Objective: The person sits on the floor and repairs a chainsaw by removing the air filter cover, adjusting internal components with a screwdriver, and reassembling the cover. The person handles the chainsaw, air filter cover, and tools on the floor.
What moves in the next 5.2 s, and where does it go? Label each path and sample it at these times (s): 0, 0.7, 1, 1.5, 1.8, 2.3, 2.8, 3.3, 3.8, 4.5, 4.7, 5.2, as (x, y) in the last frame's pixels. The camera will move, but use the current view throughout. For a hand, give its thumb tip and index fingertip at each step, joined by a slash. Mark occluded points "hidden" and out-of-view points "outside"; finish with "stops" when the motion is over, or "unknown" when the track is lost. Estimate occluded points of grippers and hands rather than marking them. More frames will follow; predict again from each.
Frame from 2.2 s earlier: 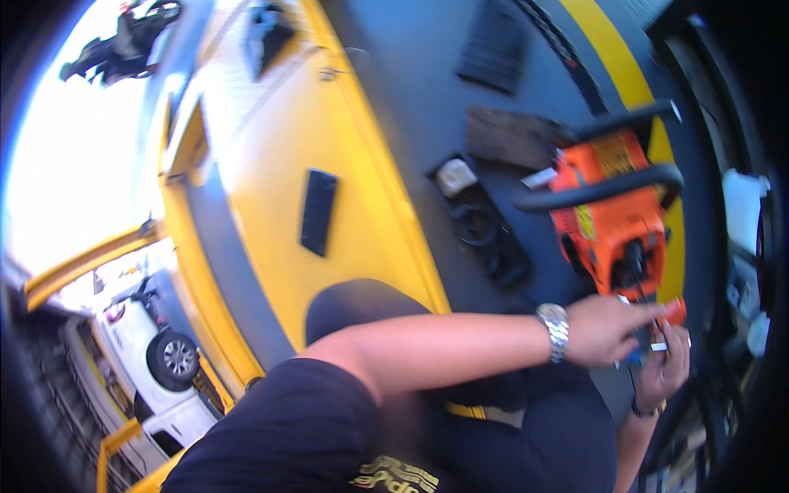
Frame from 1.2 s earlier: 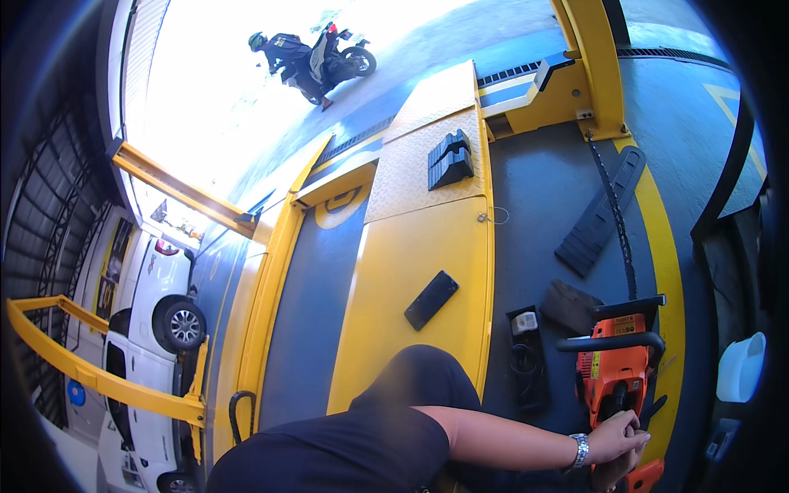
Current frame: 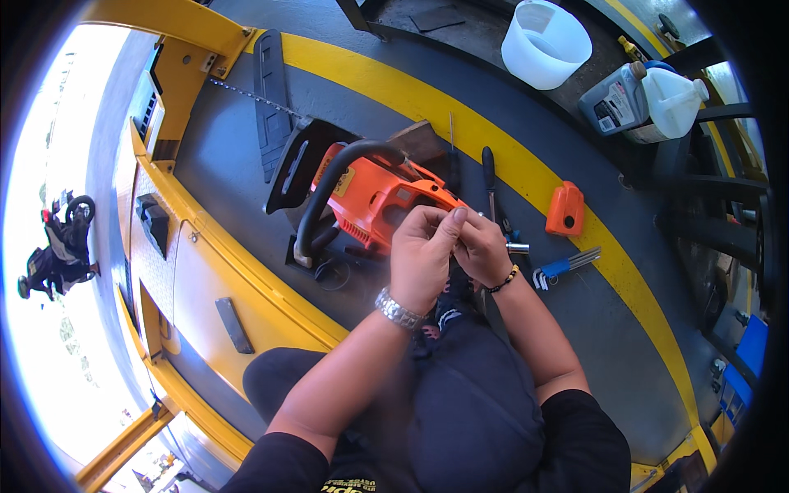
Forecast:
silver hex key: hidden (452, 241) (452, 246) (453, 255) (448, 248) (440, 235) (427, 225) (428, 222) (427, 242) (436, 225) (430, 219) (428, 218)
left hand: (456, 212)/(456, 218) (452, 240)/(454, 227) (462, 230)/(459, 220) (476, 257)/(470, 241) (455, 242)/(462, 246) (462, 270)/(448, 268) (405, 221)/(413, 205) (400, 220)/(411, 206) (418, 240)/(428, 248) (415, 236)/(420, 205) (394, 219)/(419, 206) (401, 215)/(434, 212)
right hand: (444, 234)/(449, 231) (446, 236)/(451, 232) (445, 240)/(446, 232) (446, 242)/(445, 231) (443, 239)/(446, 236) (440, 237)/(446, 234) (444, 250)/(463, 222) stops

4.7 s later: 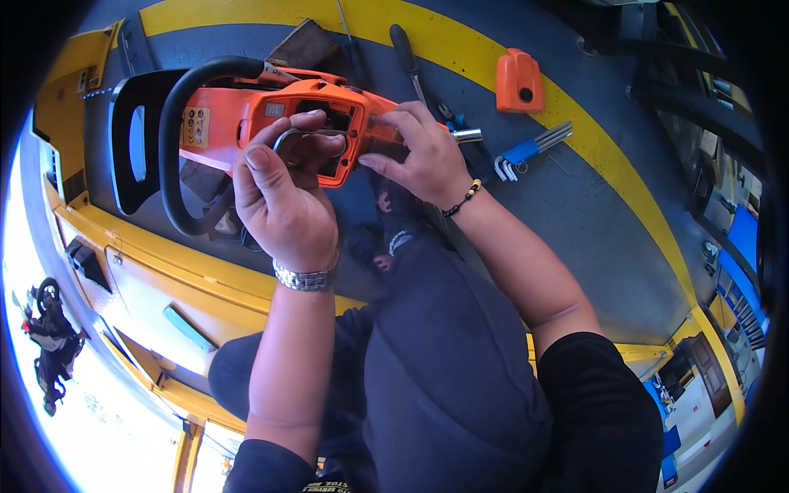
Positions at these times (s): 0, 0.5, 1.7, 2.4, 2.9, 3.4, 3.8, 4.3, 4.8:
white air filter: hidden hidden hidden hidden (221, 226) (221, 226) (211, 277) (116, 193) (266, 39)
black rectangular parts tray: (244, 232) (244, 232) (244, 232) (244, 232) (244, 232) (268, 234) (287, 272) (272, 197) outside
silver hex key: (308, 133) (305, 132) hidden (297, 199) (542, 199) (525, 186) (507, 97) (470, 78) (470, 90)
left hand: (250, 155)/(290, 120) (262, 144)/(313, 121) (324, 145)/(350, 189) (261, 190)/(327, 230) (321, 278)/(316, 231) (267, 246)/(284, 204) (282, 307)/(286, 235) (217, 253)/(297, 119) (369, 15)/outside
right hand: (365, 166)/(384, 120) (367, 164)/(390, 122) (369, 182)/(398, 138) (373, 196)/(390, 134) (510, 195)/(511, 203) (524, 197)/(523, 183) (511, 115)/(512, 104) (482, 85)/(470, 77) (513, 16)/(502, 8)

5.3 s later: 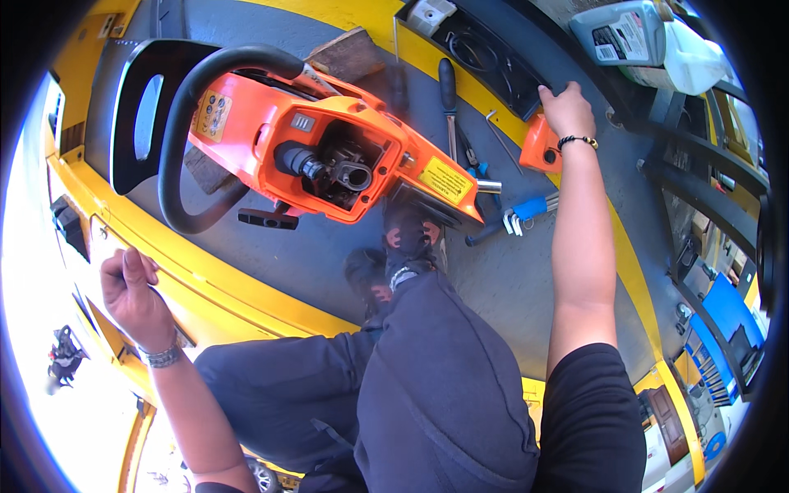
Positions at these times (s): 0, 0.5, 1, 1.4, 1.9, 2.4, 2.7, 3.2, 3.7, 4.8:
white air filter: (430, 15) (434, 21) (455, 20) (530, 111) (481, 167) (452, 161) (397, 161) (401, 174) (394, 177) (393, 175)
left hand: (125, 254)/(134, 255) (162, 222)/(166, 212) (159, 223)/(160, 207) (146, 228)/(151, 209) (157, 216)/(167, 200) (163, 210)/(173, 192) (166, 209)/(176, 191) (167, 214)/(174, 197) (176, 211)/(185, 196) (177, 208)/(190, 192)
right hand: (543, 84)/(558, 83) (442, 13)/(437, 5) (466, 22)/(448, 1) (555, 96)/(481, 67) (544, 137)/(434, 105) (432, 206)/(425, 99) (339, 216)/(395, 106) (354, 219)/(394, 118) (336, 225)/(399, 129) (344, 216)/(389, 129)

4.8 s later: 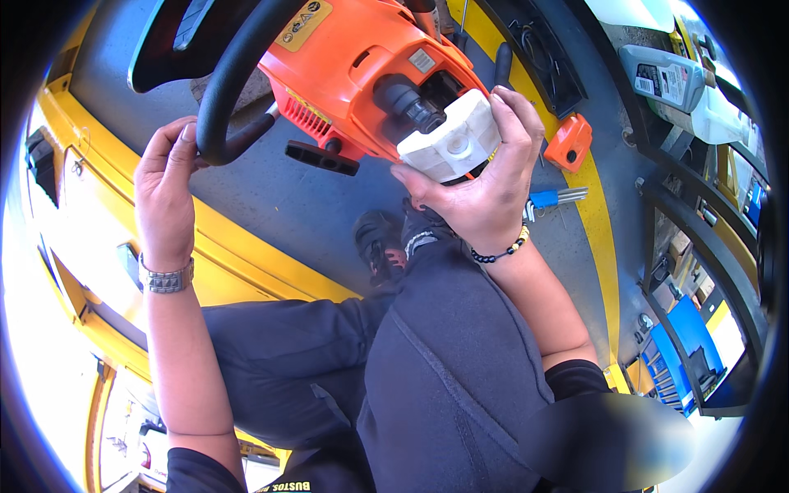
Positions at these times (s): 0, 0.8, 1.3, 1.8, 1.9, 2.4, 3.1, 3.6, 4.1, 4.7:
orange air filter cover: (568, 142) (568, 142) (568, 142) (568, 142) (568, 142) (568, 142) (567, 143) (598, 137) (438, 128) (422, 108)
white air filter: (451, 138) (446, 134) (439, 132) (439, 132) (433, 130) (443, 130) (442, 132) (442, 132) hidden hidden
left hand: (182, 134)/(199, 118) (200, 134)/(216, 128) (195, 137)/(214, 125) (195, 136)/(216, 125) (190, 137)/(211, 126) (196, 138)/(215, 126) (192, 138)/(213, 125) (197, 134)/(219, 122) (201, 132)/(223, 125) (183, 133)/(214, 122)
right hand: (400, 171)/(496, 94) (406, 179)/(487, 98) (403, 175)/(477, 100) (413, 175)/(465, 109) (411, 174)/(460, 108) (412, 171)/(427, 128) (572, 121)/(615, 121) (561, 143)/(613, 141) (435, 190)/(463, 93) (421, 171)/(441, 78)

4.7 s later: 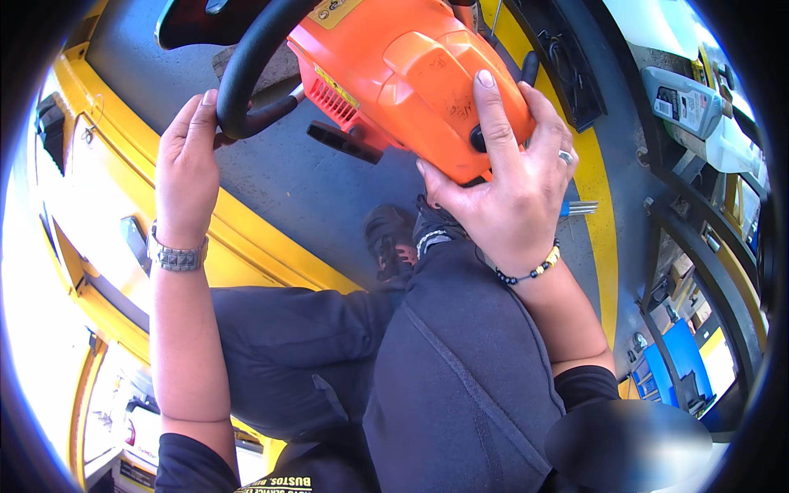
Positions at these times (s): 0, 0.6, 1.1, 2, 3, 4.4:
orange chainsaw: (370, 52) (370, 52) (370, 52) (409, 76) (434, 121) (393, 75)
orange air filter cover: (454, 105) (465, 118) (506, 127) (435, 135) (441, 162) (471, 191)
left hand: (203, 105)/(235, 98) (224, 96)/(252, 97) (434, 146)/(430, 62) (445, 110)/(415, 31) (466, 103)/(434, 20) (472, 112)/(410, 28)
right hand: (443, 168)/(477, 77) (424, 161)/(514, 101) (418, 167)/(524, 96) (452, 166)/(538, 110) (454, 156)/(539, 101) (466, 162)/(573, 99)

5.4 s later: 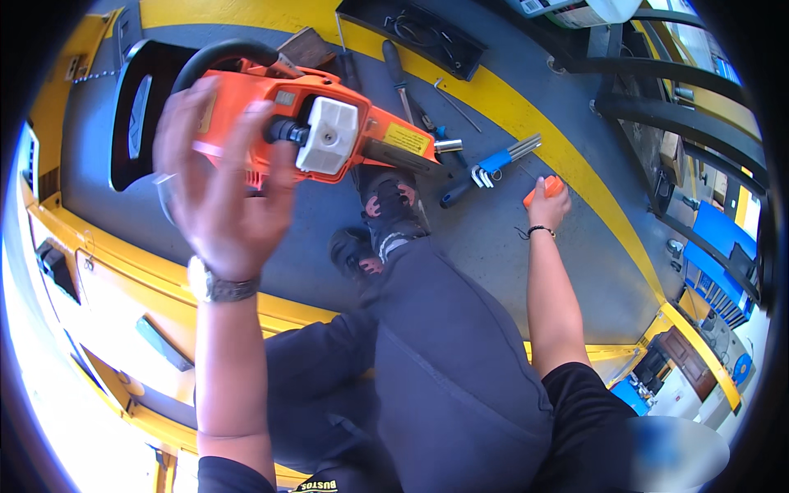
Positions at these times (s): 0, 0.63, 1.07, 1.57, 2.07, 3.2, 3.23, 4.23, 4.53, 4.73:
orange chainsaw: (253, 123) (227, 130) (230, 137) (236, 137) (242, 135) (274, 129) (274, 130) (288, 116) (248, 129) (240, 122)
silver hex key: (459, 106) (459, 106) (453, 99) (447, 92) (453, 96) stops
ratchet wrench with socket: (402, 92) (402, 92) (423, 88) (470, 83) stops
blue and black pliers: (428, 121) (447, 107) (455, 101) (490, 93) (490, 104) stops
hex key set in blue holder: (496, 163) (496, 163) (511, 155) (527, 160) (516, 163) stops
black-handled screwdriver: (345, 54) (345, 54) (345, 54) (345, 54) (340, 50) (374, 51) stops
dark wooden block: (306, 51) (306, 51) (306, 51) (306, 51) (306, 51) (306, 51) (306, 51) (221, 184) (259, 50) (262, 47)
left hand: (279, 141)/(257, 92) (170, 132)/(155, 141) (175, 135)/(162, 142) (186, 137)/(171, 147) (194, 136)/(178, 157) (212, 185)/(200, 189) (203, 200)/(196, 204) (179, 189)/(167, 181) (136, 192)/(164, 185) (127, 192)/(151, 197)
right hand: (534, 180)/(565, 182) (407, 153)/(382, 134) (431, 143)/(413, 117) (464, 129)/(451, 107) (344, 93)/(345, 87) (402, 166)/(401, 148) (402, 167)/(402, 147) (380, 164)/(386, 123) (360, 172)/(372, 124) (349, 171)/(368, 126)

